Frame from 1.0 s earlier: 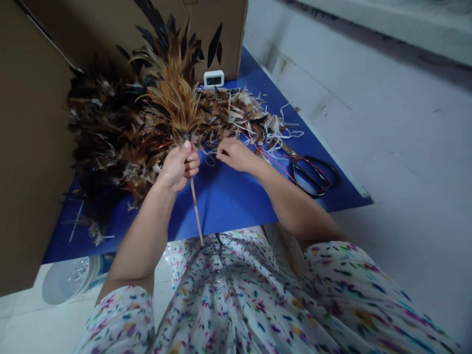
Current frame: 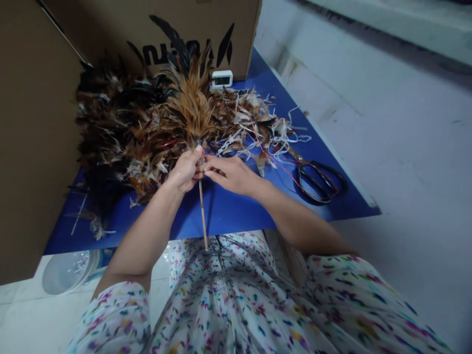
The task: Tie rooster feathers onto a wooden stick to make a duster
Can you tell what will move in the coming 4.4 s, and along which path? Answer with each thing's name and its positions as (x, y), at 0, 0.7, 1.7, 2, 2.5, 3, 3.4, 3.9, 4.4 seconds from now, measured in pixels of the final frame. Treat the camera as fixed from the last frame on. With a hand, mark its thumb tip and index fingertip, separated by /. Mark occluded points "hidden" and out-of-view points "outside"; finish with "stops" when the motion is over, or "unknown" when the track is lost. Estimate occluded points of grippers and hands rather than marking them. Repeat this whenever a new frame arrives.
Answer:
feather duster on wooden stick: (196, 120) (197, 119) (191, 119) (193, 119) (192, 118) (186, 114) (169, 109) (166, 109) (176, 110)
white binding string: (204, 164) (206, 165) (208, 160) (206, 162) (211, 160) (211, 154) (214, 144) (214, 143) (219, 145)
left hand: (205, 142)/(203, 155) (202, 144)/(205, 154) (201, 140)/(200, 152) (203, 140)/(204, 153) (200, 142)/(198, 152) (199, 137)/(194, 151) (186, 129)/(182, 146) (184, 129)/(179, 146) (191, 132)/(189, 144)
right hand: (207, 173)/(206, 176) (207, 175)/(206, 176) (213, 164)/(211, 167) (211, 167)/(209, 170) (218, 159)/(215, 157) (218, 148)/(217, 155) (242, 134)/(238, 140) (259, 127)/(256, 131) (290, 103)/(283, 115)

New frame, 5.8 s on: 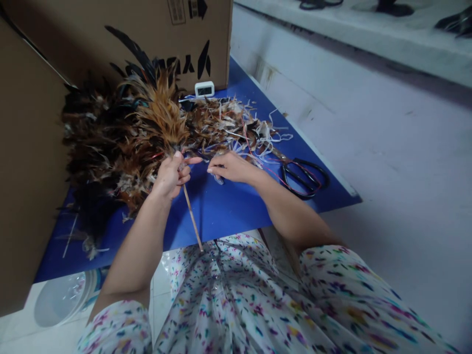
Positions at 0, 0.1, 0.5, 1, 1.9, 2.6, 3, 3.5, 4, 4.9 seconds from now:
feather duster on wooden stick: (170, 128) (171, 128) (179, 129) (187, 131) (173, 128) (182, 130) (180, 130) (176, 129) (173, 128) (185, 132)
white binding string: (214, 173) (218, 177) (199, 167) (206, 168) (210, 153) (204, 163) (205, 156) (204, 162) (215, 147) (202, 162)
left hand: (185, 146)/(184, 158) (184, 147)/(184, 157) (192, 150)/(189, 162) (196, 153)/(193, 165) (186, 149)/(187, 157) (195, 151)/(187, 164) (193, 151)/(193, 158) (191, 148)/(190, 158) (187, 147)/(188, 156) (198, 151)/(195, 162)
right hand: (209, 171)/(210, 176) (211, 173)/(211, 177) (204, 170)/(200, 174) (201, 172)/(201, 162) (222, 150)/(221, 150) (210, 165)/(208, 161) (207, 157)/(208, 159) (203, 166)/(209, 167) (226, 146)/(228, 143) (211, 160)/(206, 161)

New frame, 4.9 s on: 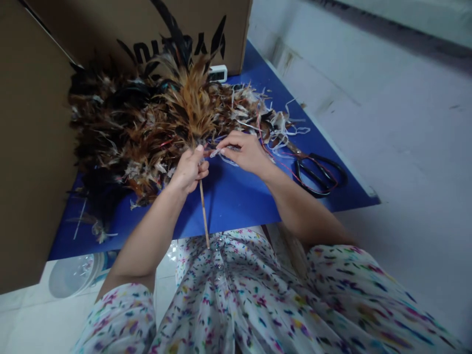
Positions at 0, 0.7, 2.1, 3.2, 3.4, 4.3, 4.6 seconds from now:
feather duster on wooden stick: (196, 118) (195, 117) (188, 112) (186, 112) (187, 112) (190, 109) (192, 112)
left hand: (209, 140)/(206, 151) (206, 145)/(201, 153) (206, 140)/(195, 152) (207, 138)/(195, 151) (206, 139)/(196, 152) (207, 138)/(198, 151) (210, 140)/(206, 150)
right hand: (222, 150)/(216, 151) (222, 148)/(219, 147) (238, 139)/(238, 140) (232, 147)/(232, 148) (236, 145)/(235, 145) (236, 142)/(234, 142) (227, 150)/(225, 149)

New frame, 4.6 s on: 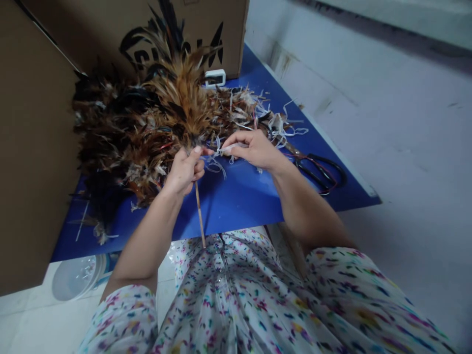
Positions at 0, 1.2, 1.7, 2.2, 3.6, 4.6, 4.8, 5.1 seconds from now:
feather duster on wooden stick: (190, 115) (198, 121) (197, 121) (197, 120) (181, 110) (185, 112) stops
white binding string: (218, 152) (211, 160) (211, 162) (213, 159) (209, 160) (208, 155) stops
thin white string scrap: (286, 106) (286, 106) (286, 106) (286, 106) (286, 106) (286, 106) (286, 106) (274, 111)
left hand: (208, 142)/(204, 152) (213, 148)/(203, 157) (215, 149)/(202, 157) (216, 147)/(203, 159) (207, 140)/(196, 156) stops
right hand: (225, 151)/(223, 151) (210, 161)/(215, 168) (208, 164)/(216, 168) (212, 161)/(220, 166) unknown

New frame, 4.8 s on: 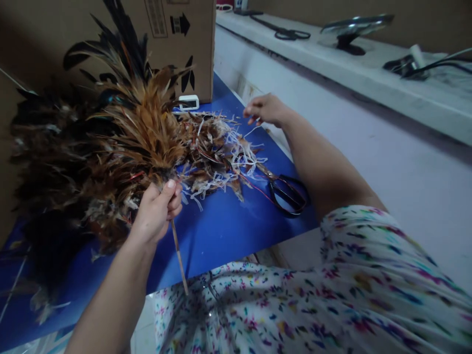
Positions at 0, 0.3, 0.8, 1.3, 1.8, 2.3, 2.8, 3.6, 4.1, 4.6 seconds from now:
thin white string scrap: (253, 130) (245, 135) (249, 116) (245, 138) (241, 142) (254, 135) (254, 132) (254, 132) (254, 132) hidden
long white plastic strip: hidden hidden hidden hidden hidden hidden (199, 137) (218, 194) (223, 146) (223, 146)
right hand: (247, 110)/(245, 116) (251, 134)/(248, 134) (261, 99)/(260, 99) (253, 133)/(249, 135) (247, 144)/(243, 144) (252, 117)/(253, 118) (263, 103)/(272, 104) (232, 236)/(221, 233) (243, 164)/(229, 160) (231, 122)/(228, 119)

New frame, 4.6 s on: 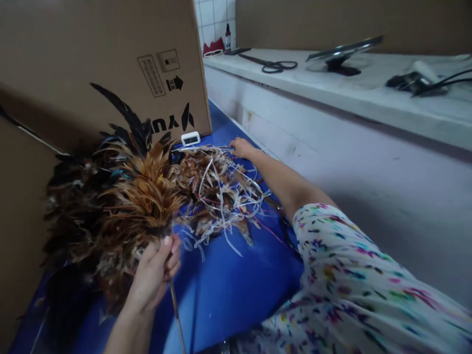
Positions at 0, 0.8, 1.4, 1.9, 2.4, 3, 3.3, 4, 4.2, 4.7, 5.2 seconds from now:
heap of feather and string scraps: (217, 193) (217, 193) (217, 193) (217, 193) (217, 193) (215, 195) (218, 202) (212, 204) stops
right hand: (233, 152)/(229, 149) (228, 147)/(225, 146) (213, 145)/(213, 146) (231, 161)/(230, 163) (217, 151)/(214, 145) (209, 157)/(208, 156) (212, 188)/(205, 183) (207, 158)/(206, 157) (207, 156)/(206, 157) (219, 145)/(215, 146) (188, 171)/(189, 168)

